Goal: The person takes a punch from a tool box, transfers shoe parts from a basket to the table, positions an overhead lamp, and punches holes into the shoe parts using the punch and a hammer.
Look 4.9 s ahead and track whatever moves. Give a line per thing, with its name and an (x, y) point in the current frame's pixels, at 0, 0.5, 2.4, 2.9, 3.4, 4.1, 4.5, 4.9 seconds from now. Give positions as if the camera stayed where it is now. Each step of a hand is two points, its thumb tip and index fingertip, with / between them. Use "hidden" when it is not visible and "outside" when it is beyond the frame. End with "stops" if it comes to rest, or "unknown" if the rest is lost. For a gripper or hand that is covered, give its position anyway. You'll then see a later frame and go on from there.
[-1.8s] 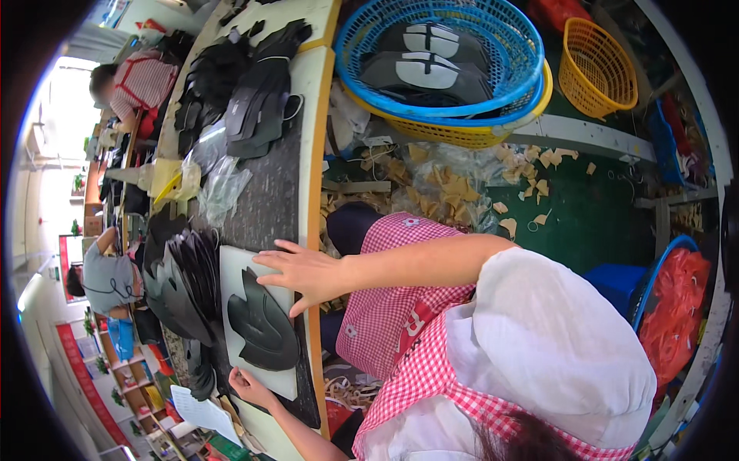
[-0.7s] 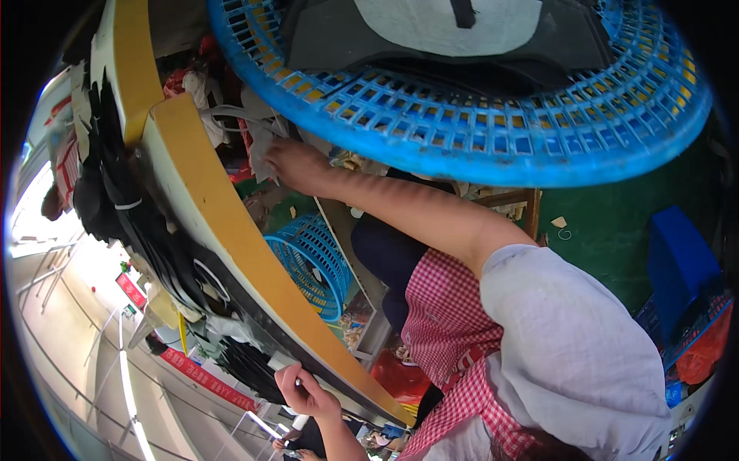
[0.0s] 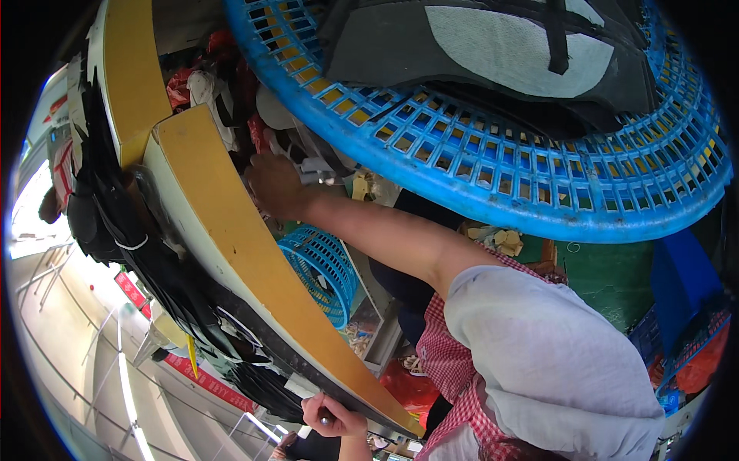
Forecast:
white gooseneck UV lamp: (289, 173) (286, 176) outside outside outside (156, 414) (172, 391) (168, 400)
right hand: (253, 190)/(253, 177) (297, 204)/(308, 216) (476, 333)/(458, 320) (476, 376)/(440, 356) (389, 409)/(348, 351) (114, 224)/(108, 228) (129, 265)/(129, 273) (148, 247)/(152, 235)

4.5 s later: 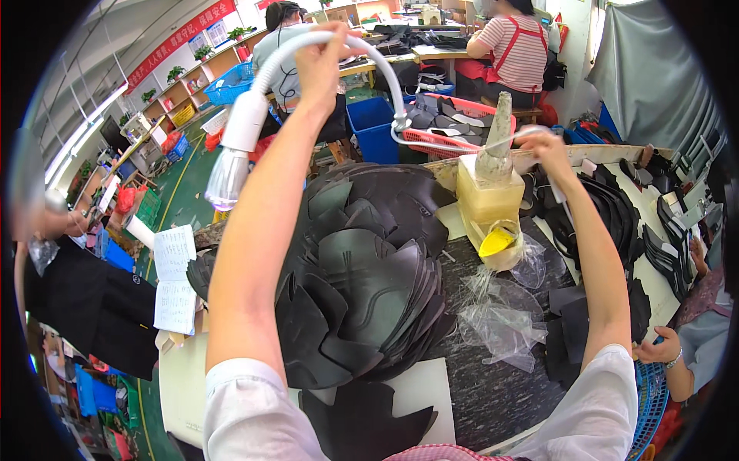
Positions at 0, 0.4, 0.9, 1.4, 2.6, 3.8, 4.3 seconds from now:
white gooseneck UV lamp: (318, 38) (302, 15) (342, 40) (315, 54) (256, 92) (250, 197) (288, 233)
large stack of black shoe uppers: (369, 265) (369, 265) (369, 265) (369, 265) (355, 305) (372, 272) (379, 281)
left hand: (338, 24)/(340, 23) outside (385, 34)/(388, 34) (316, 33)/(324, 37) (294, 82)/(304, 81) (275, 171)/(278, 157) (317, 211)/(313, 199)
right hand: (531, 149)/(519, 135) (508, 159)/(506, 162) (511, 205)/(494, 145) (523, 216)/(510, 155) (372, 281)/(358, 264) (382, 202)/(392, 203) (384, 236)/(375, 239)

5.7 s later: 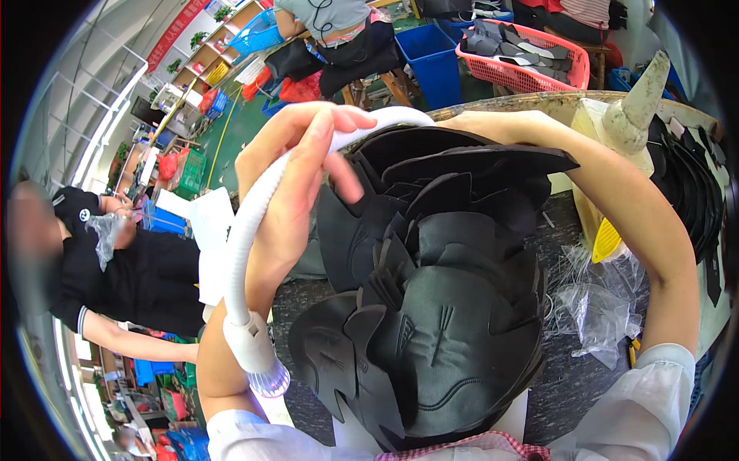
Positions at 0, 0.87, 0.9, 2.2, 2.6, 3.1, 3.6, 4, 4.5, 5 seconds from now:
white gooseneck UV lamp: (294, 159) (246, 186) (244, 173) (392, 55) (395, 30) (370, 64) outside (386, 9) (395, 12) outside
large stack of black shoe uppers: (450, 248) (453, 256) (450, 256) (475, 243) (459, 256) stops
left hand: (320, 113)/(347, 123) (310, 130)/(340, 138) (310, 116)/(340, 128) (452, 16)/(467, 33) (442, 35)/(431, 7) (329, 250)/(281, 132) (478, 11)/outside (357, 165)/(298, 39) (356, 170)/(301, 69) (360, 57)/outside
right hand: (448, 165)/(423, 145) (469, 172)/(448, 157) (471, 172)/(450, 157) (514, 124)/(498, 113) (475, 79)/(484, 77) (460, 86)/(463, 78) (486, 79)/(496, 73) (471, 99)/(472, 86) (474, 108)/(472, 93) (474, 105)/(475, 89)

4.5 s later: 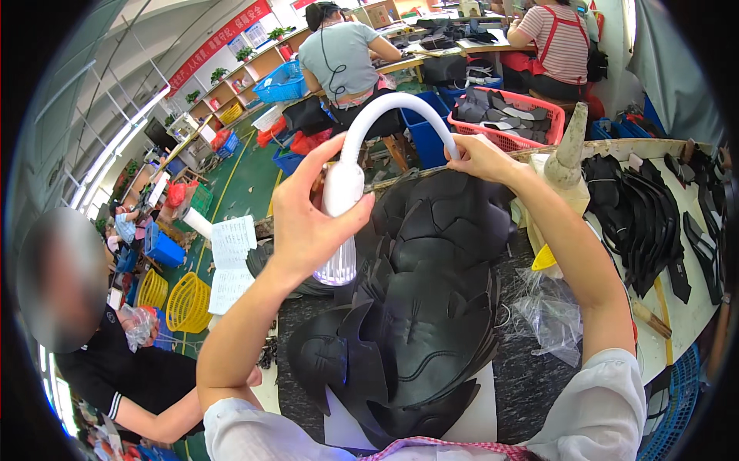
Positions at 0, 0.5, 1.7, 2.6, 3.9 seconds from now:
white gooseneck UV lamp: (395, 100) (414, 74) (434, 83) (389, 97) (378, 109)
left hand: (366, 198)/(341, 138) (375, 140)/(387, 73) (377, 248)/(361, 204) (323, 243)/(313, 206) (359, 241)/(341, 210)
right hand: (448, 167)/(448, 155) (449, 165)/(450, 153) (440, 157)/(452, 146) (480, 192)/(464, 190) (378, 112)/(359, 108)

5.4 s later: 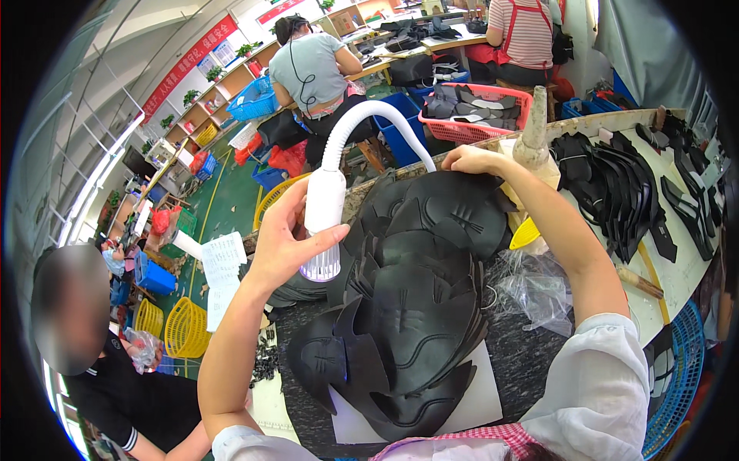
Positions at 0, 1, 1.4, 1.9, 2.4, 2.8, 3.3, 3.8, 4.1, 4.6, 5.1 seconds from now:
white gooseneck UV lamp: (369, 108) (318, 205) (332, 192) (325, 201) (465, 50) (489, 59) (476, 57) (462, 90) (472, 106) (465, 107) (407, 154)
large stack of black shoe uppers: (421, 265) (424, 268) (428, 269) (433, 265) (406, 307) (434, 283) (446, 286) (445, 289) (439, 293) (434, 271) (434, 271)
left hand: (344, 231)/(328, 177) (382, 234)/(381, 230) (393, 233)/(390, 224) (380, 247)/(388, 230) (384, 258)/(404, 235) (404, 248)/(423, 218) (401, 248)/(428, 220) (410, 246)/(430, 215) (405, 245)/(424, 213) (371, 208)/(363, 198) (329, 385)/(318, 354)
right hand: (454, 170)/(441, 167) (441, 192)/(435, 187) (453, 204)/(442, 199) (412, 191)/(401, 186) (438, 130)/(449, 152) (433, 133)/(448, 152) (423, 129)/(440, 150) (416, 158)/(434, 175) (415, 158)/(432, 175) (423, 172)/(428, 167) (477, 390)/(449, 390)

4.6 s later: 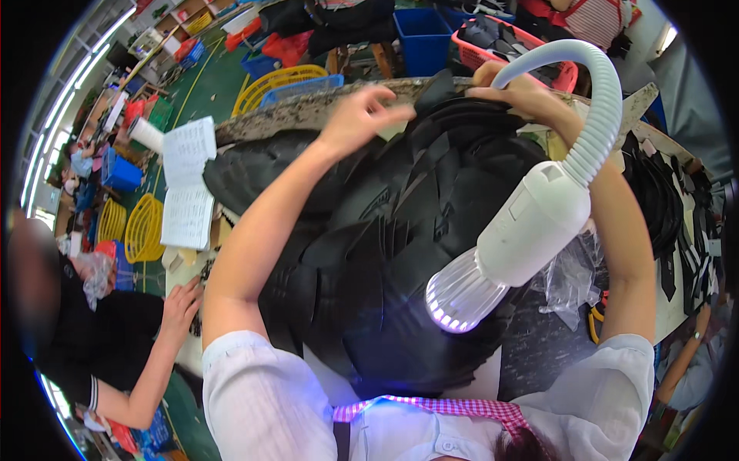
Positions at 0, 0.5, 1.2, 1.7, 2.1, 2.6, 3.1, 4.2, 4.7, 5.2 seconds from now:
white gooseneck UV lamp: (577, 52) (593, 76) stops
large stack of black shoe uppers: (445, 207) (445, 207) (422, 178) (414, 168) (400, 161) (431, 211) stops
black leather shoe upper: (401, 372) (401, 372) (450, 263) (432, 275) stops
black leather shoe upper: (430, 294) (430, 294) (428, 146) (414, 145) (382, 192) (382, 373) (385, 427) (387, 394) (364, 402) (413, 415)
small bunch of black shoe uppers: (335, 294) (335, 294) (308, 259) (372, 209) (309, 235) (356, 208) stops
small metal punch: hidden hidden hidden hidden hidden (323, 318) (308, 365) hidden (397, 405) hidden
left hand: (399, 114)/(388, 100) (303, 330)/(294, 292) (302, 305)/(299, 288) (411, 223)/(396, 222) (287, 247)/(289, 250) (340, 327)/(340, 309) (320, 369)/(329, 369) unknown
right hand: (474, 94)/(480, 90) (478, 372)/(455, 372) (488, 200)/(452, 185) (473, 298)/(449, 268) (430, 255)/(401, 219) (424, 337)/(404, 313) (446, 417)/(425, 416) (432, 353)/(412, 340) (417, 373)/(390, 354) (401, 385)/(387, 360)

